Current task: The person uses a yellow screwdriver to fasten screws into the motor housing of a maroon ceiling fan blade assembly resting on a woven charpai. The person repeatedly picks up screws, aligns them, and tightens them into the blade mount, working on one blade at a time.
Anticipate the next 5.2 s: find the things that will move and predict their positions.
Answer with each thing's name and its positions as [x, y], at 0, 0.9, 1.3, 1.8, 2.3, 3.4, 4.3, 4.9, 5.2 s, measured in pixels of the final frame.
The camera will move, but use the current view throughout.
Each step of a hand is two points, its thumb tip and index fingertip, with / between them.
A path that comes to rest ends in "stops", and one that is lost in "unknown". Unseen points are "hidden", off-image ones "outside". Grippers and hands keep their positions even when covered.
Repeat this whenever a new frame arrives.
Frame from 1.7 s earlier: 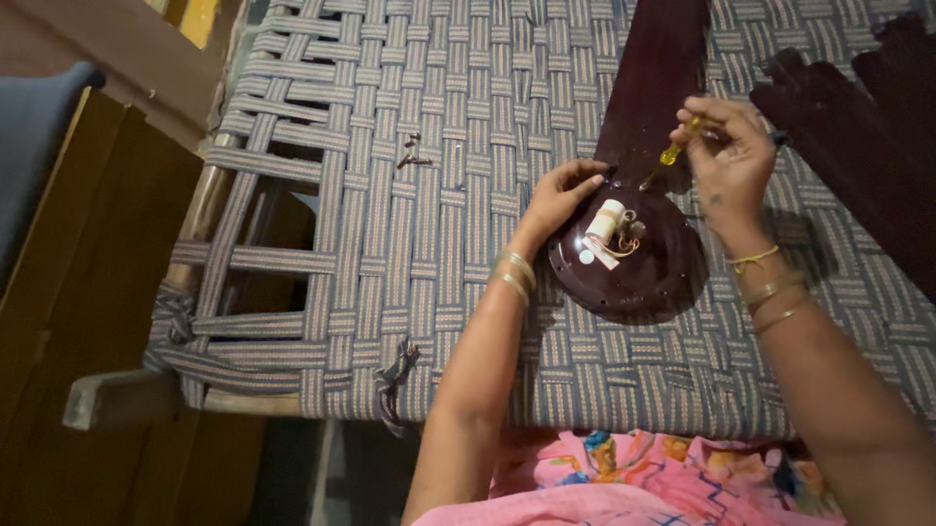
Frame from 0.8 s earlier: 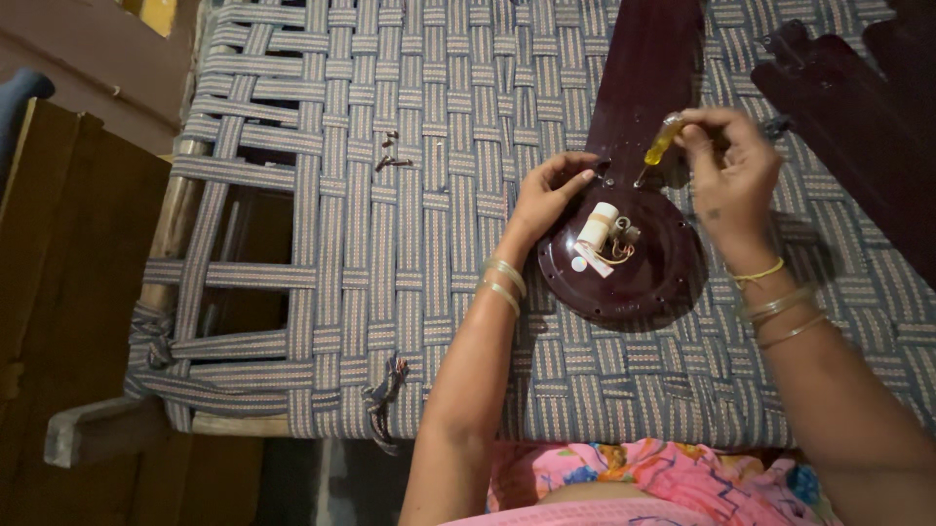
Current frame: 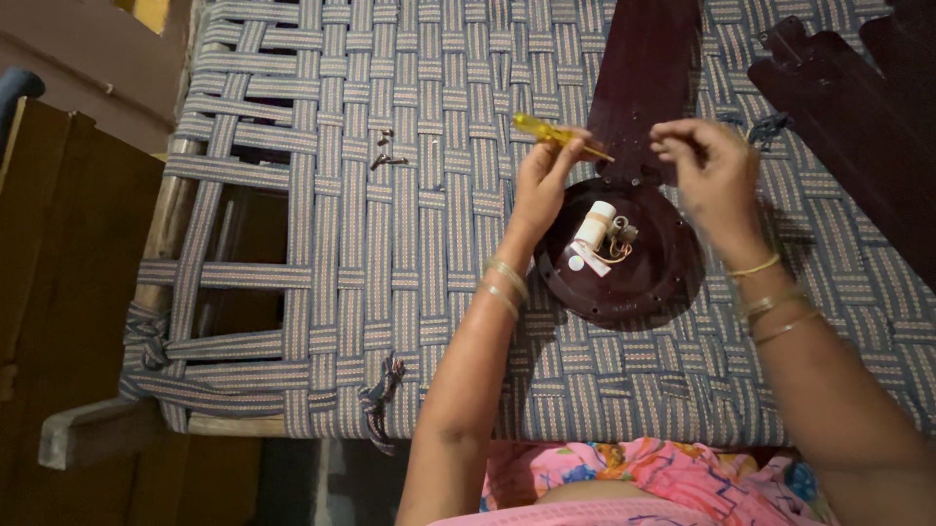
yellow screwdriver: [556, 136] [528, 138] [527, 136] [527, 135] [529, 135] [527, 137] [598, 168] [611, 169] [713, 109]
small dark screw: [635, 183] [632, 180] [631, 182] [634, 182] [633, 182] [635, 182] hidden hidden [424, 151]
left hand: [577, 140]/[589, 133] [538, 132]/[556, 133] [538, 131]/[557, 133] [538, 133]/[555, 133] [540, 133]/[557, 136] [539, 134]/[557, 137] [607, 186]/[612, 160] [598, 187]/[603, 162] [442, 133]/[434, 127]
right hand: [670, 134]/[658, 129] [636, 186]/[632, 178] [654, 193]/[630, 188] [626, 191]/[638, 173] [661, 192]/[632, 186] [632, 194]/[638, 184] [626, 173]/[637, 159] [621, 168]/[624, 161] [738, 107]/[737, 109]

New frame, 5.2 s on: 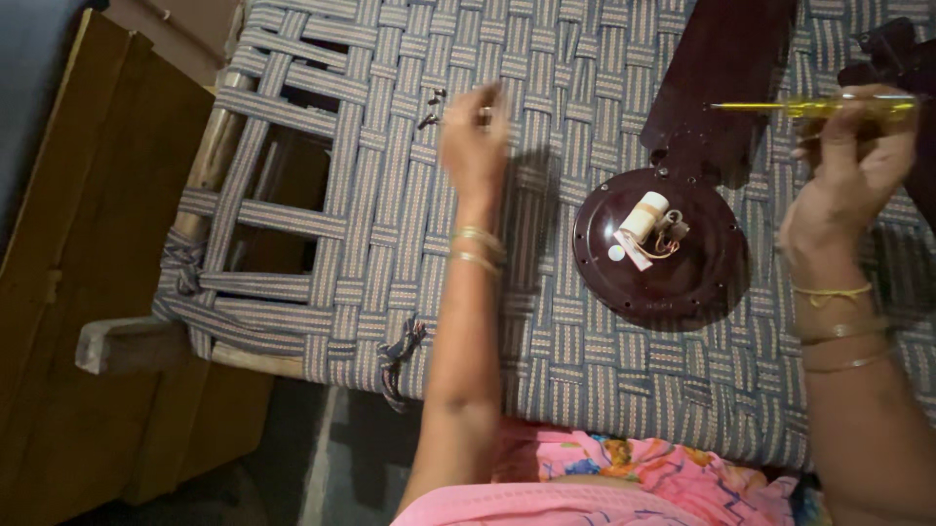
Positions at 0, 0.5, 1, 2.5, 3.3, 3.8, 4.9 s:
yellow screwdriver: [813, 107] [807, 122] [796, 120] [703, 147] [694, 124] [687, 130] [690, 138]
small dark screw: [486, 114] [397, 138] hidden [413, 121] stops
left hand: [503, 97]/[495, 90] [406, 132]/[400, 128] [428, 108]/[426, 103] [685, 166]/[698, 141] [689, 156]/[679, 137] [683, 160]/[661, 144] [644, 163]/[657, 156]
right hand: [844, 108]/[840, 110] [846, 124]/[832, 126] [806, 108]/[827, 101] [712, 141]/[724, 122] [699, 121]/[706, 107] [690, 132]/[701, 115] [748, 72]/[720, 125]

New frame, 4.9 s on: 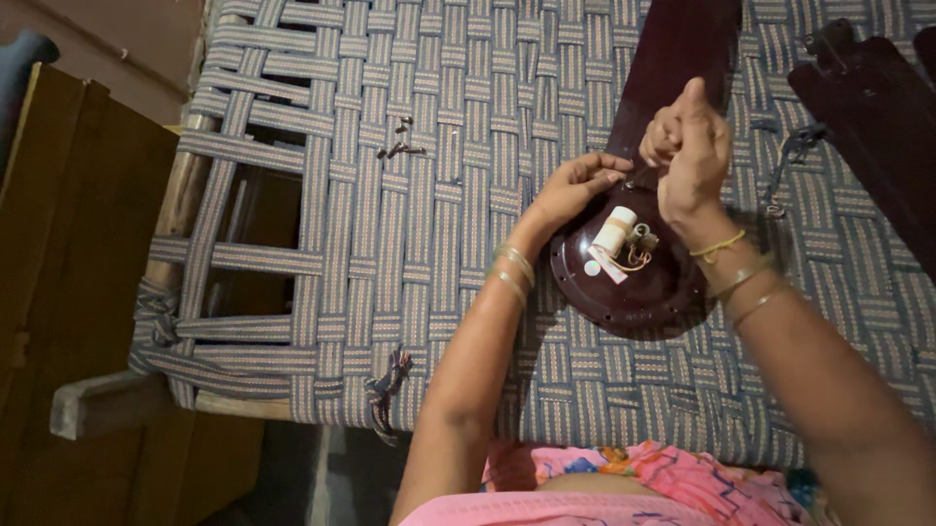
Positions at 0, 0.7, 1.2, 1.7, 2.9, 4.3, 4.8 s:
yellow screwdriver: [657, 153] [653, 140] [659, 176] [673, 186] [665, 191] [664, 186] [661, 178]
left hand: [617, 175]/[628, 166] [624, 181]/[637, 173] [625, 191]/[631, 182] [611, 176]/[626, 174] [610, 195]/[623, 174] stops
right hand: [706, 88]/[685, 139] [667, 73]/[663, 121] [658, 148]/[689, 183] [662, 190]/[683, 189] [676, 194]/[667, 185] [665, 199]/[651, 182] [671, 175]/[654, 166]

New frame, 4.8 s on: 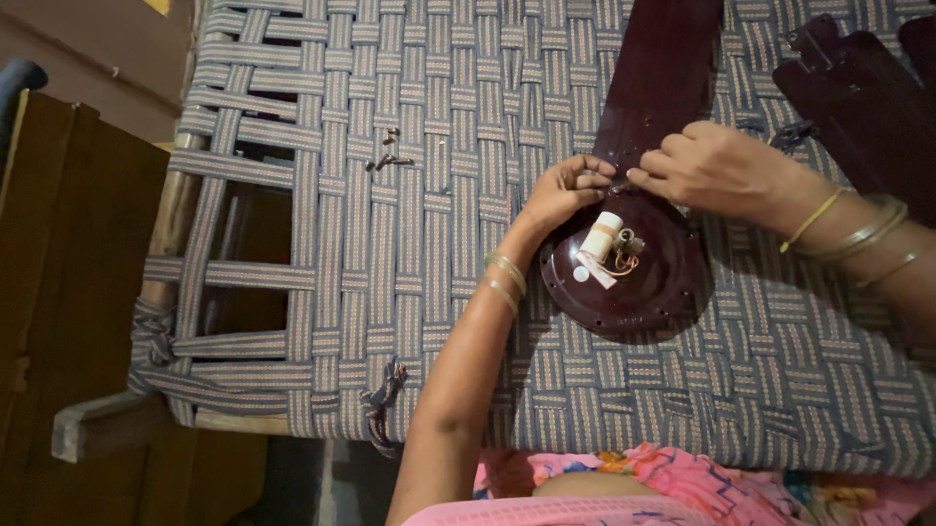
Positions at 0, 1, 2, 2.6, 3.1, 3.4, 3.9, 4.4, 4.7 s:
yellow screwdriver: [651, 178] [665, 184] [653, 181] [710, 170] [795, 176] [793, 173] [806, 165] [812, 161] [816, 161]
left hand: [598, 199]/[610, 173] [601, 193]/[609, 167] [602, 195]/[610, 172] [615, 191]/[624, 179] [632, 178]/[638, 168] [626, 182]/[638, 167] [618, 183]/[638, 172] [638, 211]/[618, 172] [635, 185]/[623, 174]
right hand: [661, 175]/[644, 166] [649, 183]/[652, 193] [649, 180]/[661, 176] [691, 180]/[689, 172] [770, 170]/[775, 155] [768, 168]/[770, 157] [778, 158]/[779, 144] [787, 153]/[786, 143] [793, 152]/[802, 143]

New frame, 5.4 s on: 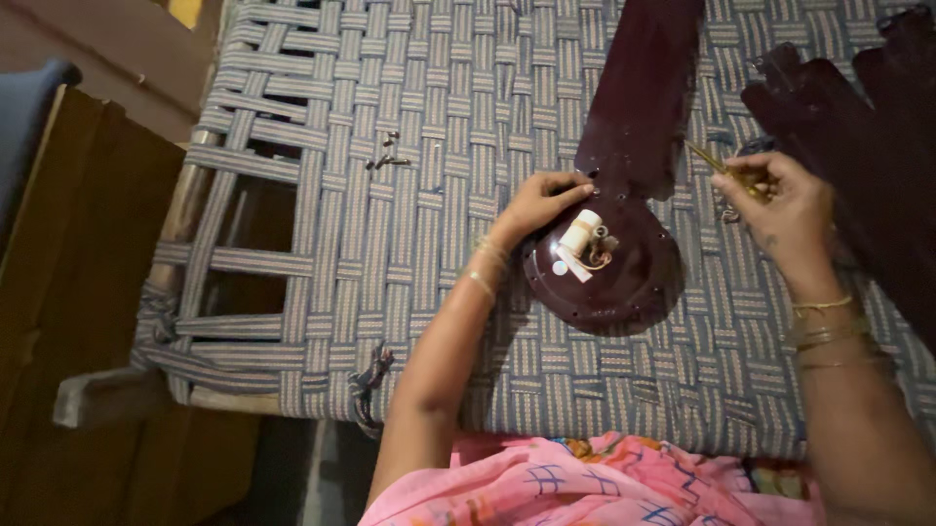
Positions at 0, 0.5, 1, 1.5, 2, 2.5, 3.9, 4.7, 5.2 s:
yellow screwdriver: [734, 175] [701, 156] [691, 131] [767, 184] [802, 275] [763, 242] [662, 181] [641, 171] [632, 173]
maroon ceiling fan motor with attached blade: [603, 243] [603, 243] [604, 235] [616, 245] [624, 263] stops
left hand: [586, 192]/[588, 190] [593, 184]/[602, 181] [593, 184]/[601, 181] [587, 185]/[597, 187] [592, 194]/[602, 197] [587, 184]/[601, 183] [578, 208]/[603, 202] [577, 211]/[604, 205] [587, 212]/[607, 205]
right hand: [720, 180]/[732, 168] [686, 158]/[680, 170] [665, 134]/[679, 147] [730, 176]/[752, 188] [772, 271]/[783, 282] [740, 248]/[752, 234] [654, 182]/[674, 155] [627, 170]/[642, 149] [632, 178]/[627, 150]

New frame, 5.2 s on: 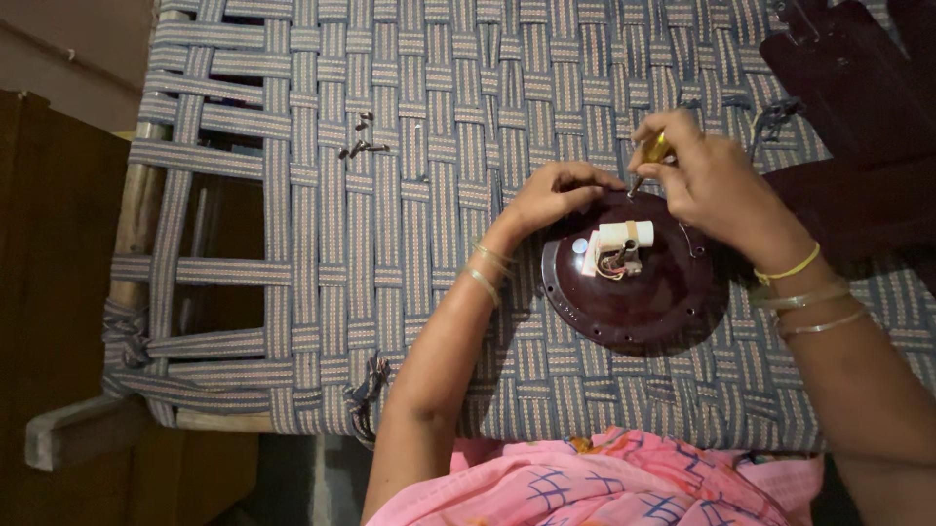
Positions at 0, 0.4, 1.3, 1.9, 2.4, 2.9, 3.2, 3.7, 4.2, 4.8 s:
yellow screwdriver: [652, 156] [668, 152] [666, 166] [639, 172] [654, 164] [650, 162] [651, 160] [656, 156] [662, 163] [674, 180]
left hand: [598, 196]/[619, 186] [641, 184]/[655, 157] [640, 181]/[660, 160] [627, 192]/[624, 184] [643, 195]/[641, 176] [644, 194]/[636, 180] [642, 197]/[639, 182] [641, 197]/[633, 181] [643, 198]/[642, 180] [614, 166]/[642, 167]
right hand: [651, 162]/[647, 131] [663, 153]/[662, 129] [691, 135]/[666, 139] [639, 143]/[630, 194] [675, 88]/[656, 130] [669, 92]/[642, 131] [665, 83]/[639, 129] [669, 83]/[644, 127] [643, 142]/[644, 133] [691, 176]/[694, 166]

